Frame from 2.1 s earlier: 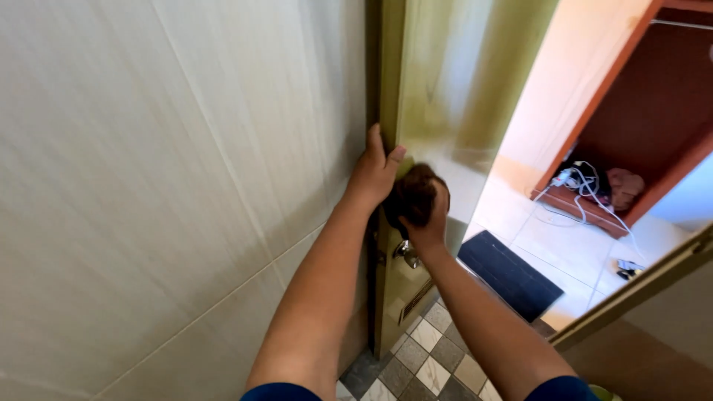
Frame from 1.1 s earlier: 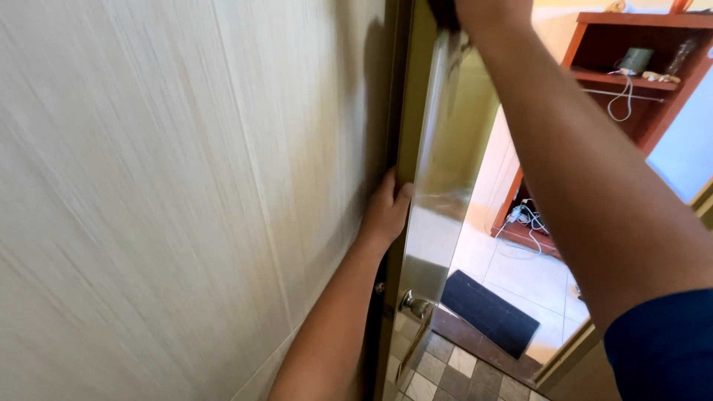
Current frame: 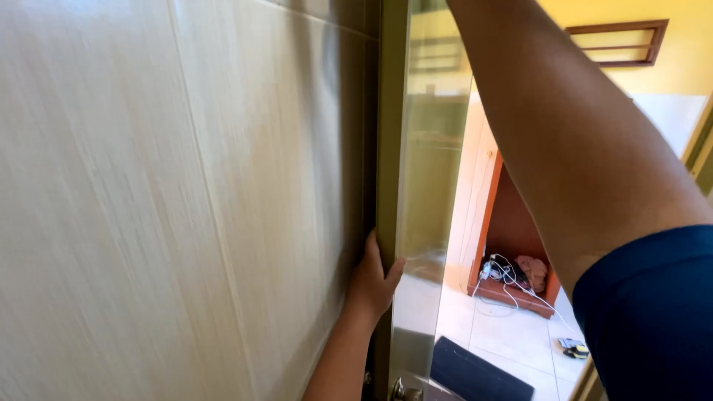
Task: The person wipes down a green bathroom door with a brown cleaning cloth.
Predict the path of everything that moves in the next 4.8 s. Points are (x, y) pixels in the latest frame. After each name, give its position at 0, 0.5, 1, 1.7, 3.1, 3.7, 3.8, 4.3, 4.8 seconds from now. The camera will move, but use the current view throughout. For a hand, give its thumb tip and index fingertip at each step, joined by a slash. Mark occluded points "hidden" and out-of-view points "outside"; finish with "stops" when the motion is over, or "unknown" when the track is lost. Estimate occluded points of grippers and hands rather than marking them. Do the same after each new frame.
brown cleaning cloth: (395, 125) (389, 128) (398, 310) (402, 298) (401, 380) outside (397, 387) (390, 375) (391, 358)
green bathroom door: (421, 200) (407, 263) (404, 276) (404, 302) (415, 297) (414, 301) (415, 298) (412, 290) (409, 289)
left hand: (403, 261)/(374, 228) (383, 255)/(363, 226) (358, 258)/(361, 244) (380, 264)/(369, 254) (383, 271)/(377, 263) (383, 270)/(378, 261) (382, 271)/(377, 261) (388, 267)/(380, 256) (390, 268)/(384, 255)

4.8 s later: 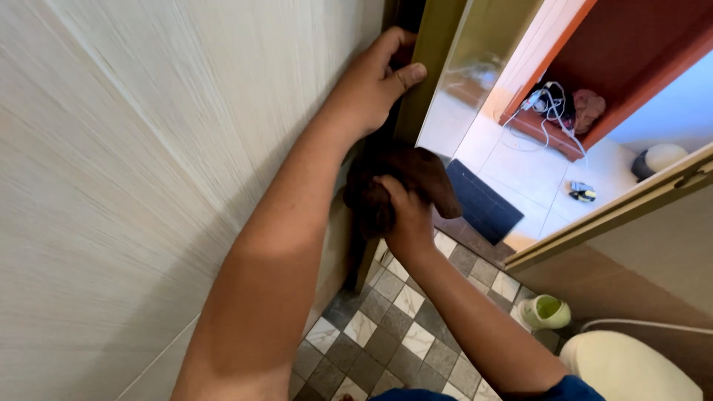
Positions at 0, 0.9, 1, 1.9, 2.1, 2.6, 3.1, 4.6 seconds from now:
brown cleaning cloth: (396, 184) (384, 220) (382, 225) (366, 258) (366, 251) (369, 276) (385, 237) (375, 252)
green bathroom door: (446, 106) (449, 107) (447, 110) (407, 119) (412, 113) (418, 117) (428, 116) (421, 129)
left hand: (429, 68)/(425, 47) (420, 75)/(414, 55) (418, 72)/(414, 50) (364, 190)/(363, 181) (368, 188)/(365, 179) (372, 187)/(368, 176) (377, 186)/(372, 177) (392, 203)/(367, 195)
right hand: (381, 209)/(381, 183) (378, 233)/(370, 216) (380, 241)/(370, 224) (365, 266)/(359, 258) (363, 255)/(356, 246) (377, 291)/(372, 261) (365, 245)/(394, 223) (358, 252)/(387, 235)

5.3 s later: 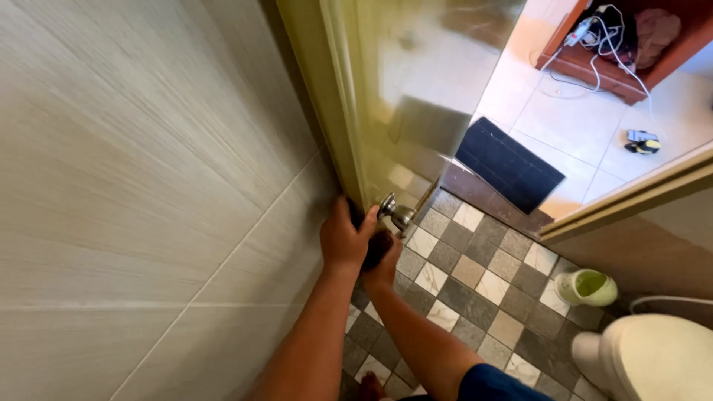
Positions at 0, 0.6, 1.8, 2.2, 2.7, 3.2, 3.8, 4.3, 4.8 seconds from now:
brown cleaning cloth: (378, 247) (379, 248) (375, 250) (374, 257) (374, 254) (369, 273) (375, 257) (376, 265) (385, 264)
green bathroom door: (401, 117) (397, 121) (397, 99) (392, 96) (386, 95) (371, 98) (392, 115) (392, 103) (394, 103)
right hand: (374, 243)/(388, 233) (363, 246)/(384, 229) (392, 239)/(381, 233) (369, 255)/(377, 240) (364, 250)/(385, 236) (363, 271)/(371, 266) (368, 253)/(358, 249) (369, 257)/(367, 255) (378, 272)/(391, 253)

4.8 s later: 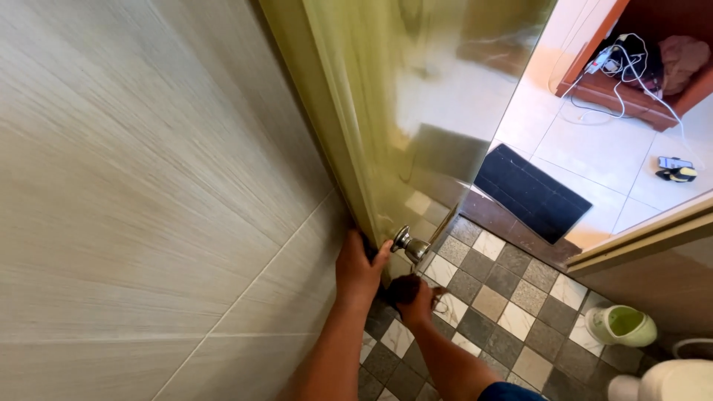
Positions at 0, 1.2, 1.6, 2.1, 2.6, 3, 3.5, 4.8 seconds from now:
brown cleaning cloth: (404, 290) (400, 277) (399, 270) (395, 275) (465, 287) (400, 237) (359, 226) hidden
green bathroom door: (414, 134) (412, 137) (411, 139) (411, 139) (429, 142) (428, 129) (440, 88) (439, 145)
left hand: (393, 243)/(367, 238) (389, 241)/(366, 232) (391, 244)/(368, 232) (394, 241)/(369, 234) (396, 239)/(369, 232) (390, 245)/(371, 226) (397, 243)/(375, 219) (403, 237)/(378, 224)
right hand: (397, 298)/(411, 279) (383, 277)/(400, 269) (374, 272)/(399, 258) (392, 271)/(404, 261) (444, 294)/(477, 270) (381, 243)/(418, 211) (348, 222)/(363, 187) unknown

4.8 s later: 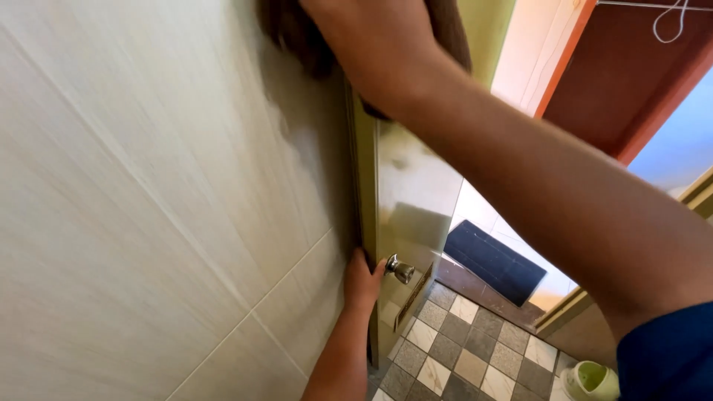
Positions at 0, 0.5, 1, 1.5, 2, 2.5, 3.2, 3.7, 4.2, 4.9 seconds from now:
brown cleaning cloth: hidden (377, 220) (378, 240) (392, 257) (387, 270) (404, 285) (428, 295) (419, 290) (423, 286) (421, 283)
green bathroom door: (410, 189) (404, 144) (400, 174) (410, 181) (422, 190) (445, 211) (508, 239) (506, 230) (484, 219) (518, 210)
left hand: (385, 261)/(364, 252) (379, 257)/(362, 243) (383, 299)/(360, 291) (413, 362)/(400, 356) (399, 346)/(388, 345) (407, 344)/(394, 347) (415, 351)/(403, 348) (413, 339)/(402, 337) (410, 339)/(399, 338) (408, 330)/(397, 327)

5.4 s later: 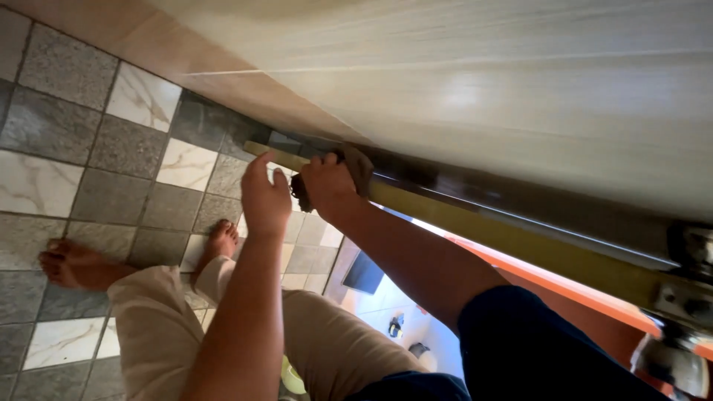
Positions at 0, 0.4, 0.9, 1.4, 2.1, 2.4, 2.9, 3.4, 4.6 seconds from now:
brown cleaning cloth: (338, 174) (347, 173) (339, 179) (345, 182) (416, 177) (438, 156) outside outside outside
green bathroom door: (501, 236) (496, 245) (490, 273) (476, 252) (536, 232) (627, 211) outside outside outside
left hand: (277, 172)/(272, 156) (288, 167)/(284, 151) (302, 188)/(299, 173) (297, 209)/(296, 197) (315, 190)/(307, 174) (307, 181)/(306, 166) (178, 100)/(182, 80) outside outside
right hand: (318, 195)/(316, 176) (311, 194)/(308, 179) (307, 192)/(306, 180) (315, 209)/(317, 195) (387, 207)/(387, 179) (422, 185)/(417, 133) outside outside outside

